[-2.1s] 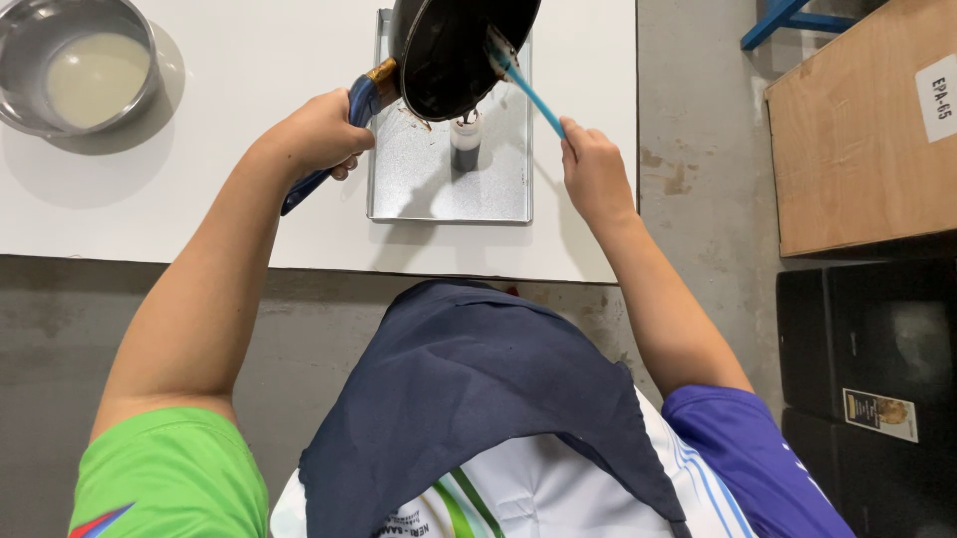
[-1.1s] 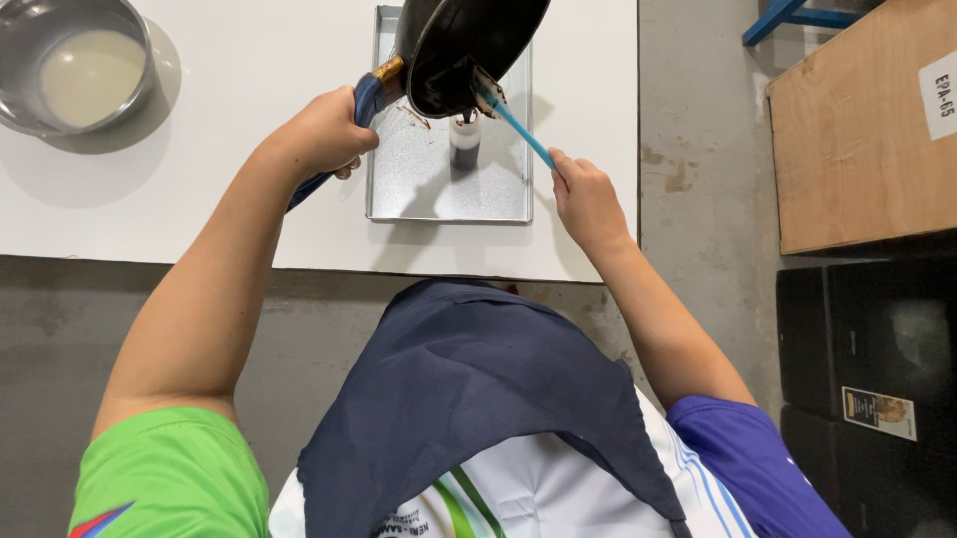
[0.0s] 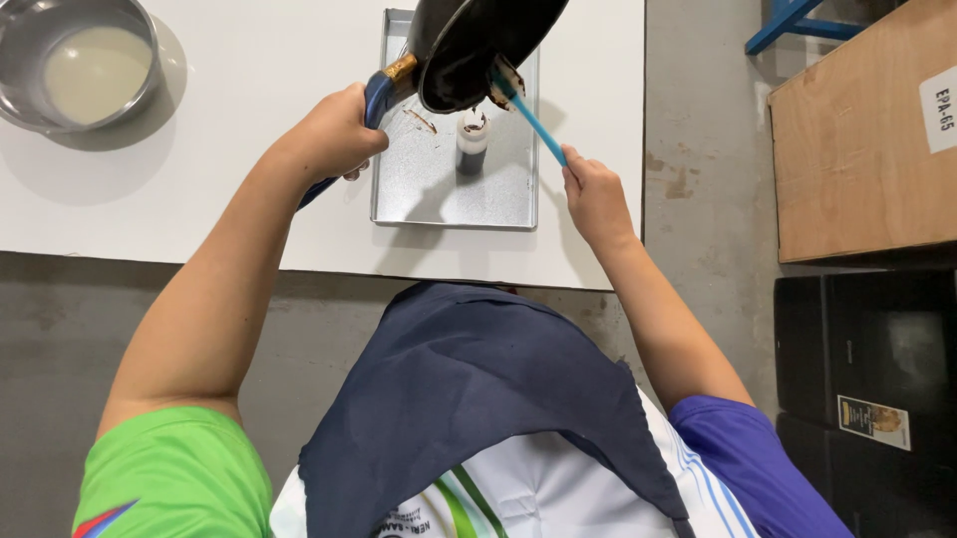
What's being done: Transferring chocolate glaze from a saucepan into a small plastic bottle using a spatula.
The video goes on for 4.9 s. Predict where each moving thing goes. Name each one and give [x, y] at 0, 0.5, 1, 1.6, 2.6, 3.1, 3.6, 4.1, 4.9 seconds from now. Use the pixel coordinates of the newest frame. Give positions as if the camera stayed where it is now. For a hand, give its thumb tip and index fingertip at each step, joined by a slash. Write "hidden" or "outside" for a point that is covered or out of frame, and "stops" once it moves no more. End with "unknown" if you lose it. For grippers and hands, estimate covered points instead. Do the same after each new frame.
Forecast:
spatula with turquoise handle: [534, 120] [532, 135] [533, 133] [531, 128] [537, 136] [523, 121] [476, 156] [497, 152] [541, 111]
left hand: [379, 143]/[378, 127] [380, 153]/[376, 137] [384, 154]/[376, 135] [385, 149]/[380, 131] [385, 152]/[378, 134] [383, 153]/[376, 134] [381, 152]/[378, 135] [380, 163]/[378, 150] [378, 161]/[374, 148]
right hand: [566, 170]/[564, 145] [568, 184]/[565, 158] [574, 180]/[571, 157] [556, 177]/[555, 151] [577, 183]/[572, 157] [569, 163]/[561, 139] [516, 203]/[509, 178] [528, 203]/[525, 178] [579, 157]/[578, 144]

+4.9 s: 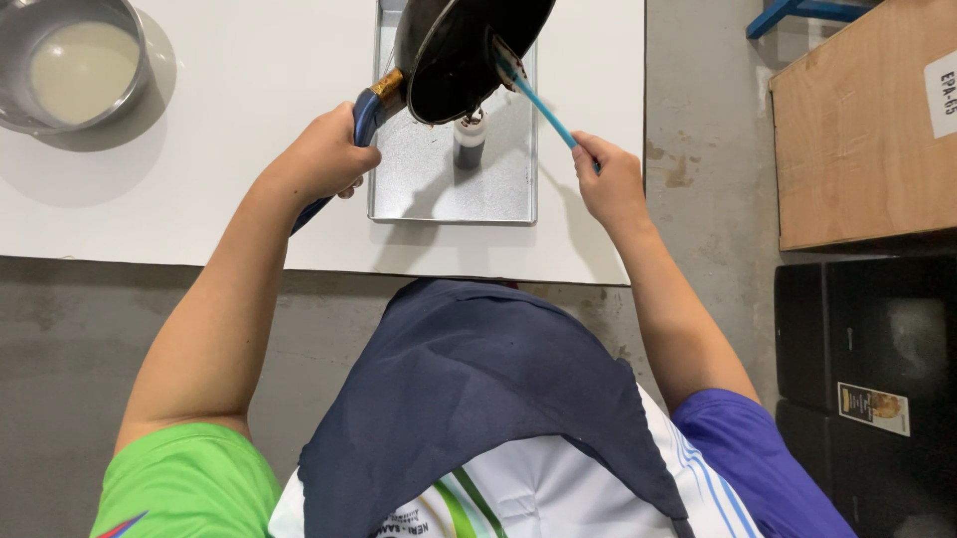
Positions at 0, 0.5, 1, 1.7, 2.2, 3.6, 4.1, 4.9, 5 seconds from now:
black saucepan with blue handle: [465, 48] [471, 48] [484, 50] [480, 46] [483, 48] [481, 41] [479, 46] [454, 50] [450, 49]
spatula with turquoise handle: [537, 102] [525, 127] [531, 124] [526, 73] [533, 95] [570, 85] [524, 133] [532, 137] [532, 136]
right hand: [576, 149]/[575, 135] [561, 168]/[558, 152] [578, 160]/[572, 142] [579, 71]/[566, 69] [588, 92]/[576, 92] [604, 135]/[600, 110] [564, 176]/[556, 150] [577, 185]/[569, 159] [579, 184]/[571, 157]

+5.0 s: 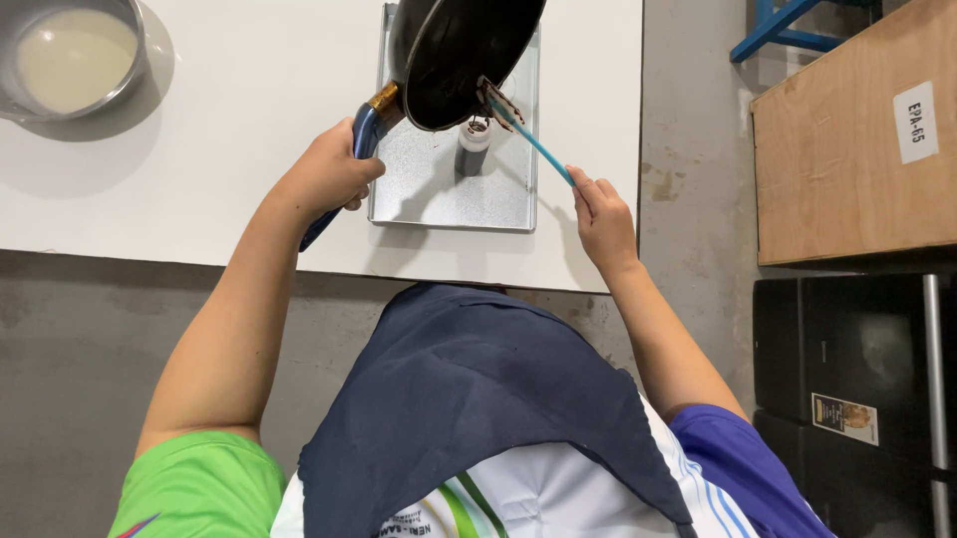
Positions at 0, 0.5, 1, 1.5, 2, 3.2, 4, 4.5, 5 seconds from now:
black saucepan with blue handle: [458, 52] [445, 48] [428, 50] [357, 42] [240, 92] [284, 74] outside outside [436, 2]
spatula with turquoise handle: [532, 142] [535, 143] [539, 142] [537, 136] [519, 143] [499, 77] outside outside outside
left hand: [379, 169]/[375, 153] [378, 168]/[372, 152] [380, 177]/[372, 167] [353, 177]/[357, 170] [291, 208]/[297, 201] [322, 218]/[317, 211] [384, 182]/[386, 168] [382, 171]/[380, 147] [382, 170]/[384, 138]
right hand: [576, 192]/[570, 165] [577, 193]/[570, 167] [580, 192]/[574, 167] [576, 183]/[572, 168] [561, 183]/[555, 164] [551, 126]/[548, 108] outside outside outside

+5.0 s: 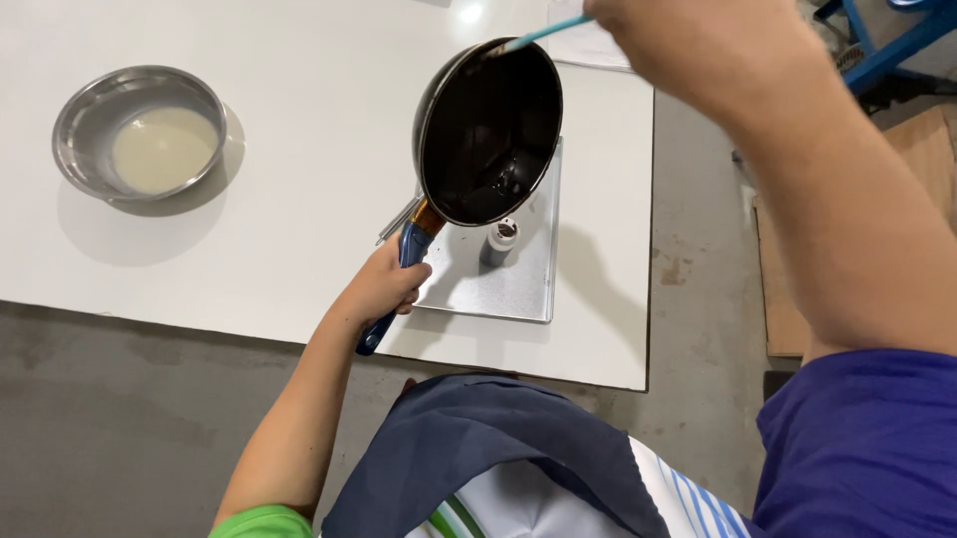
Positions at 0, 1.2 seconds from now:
spatula with turquoise handle: [544, 31] [562, 118]
right hand: [613, 44]/[601, 41] [617, 120]/[620, 121]

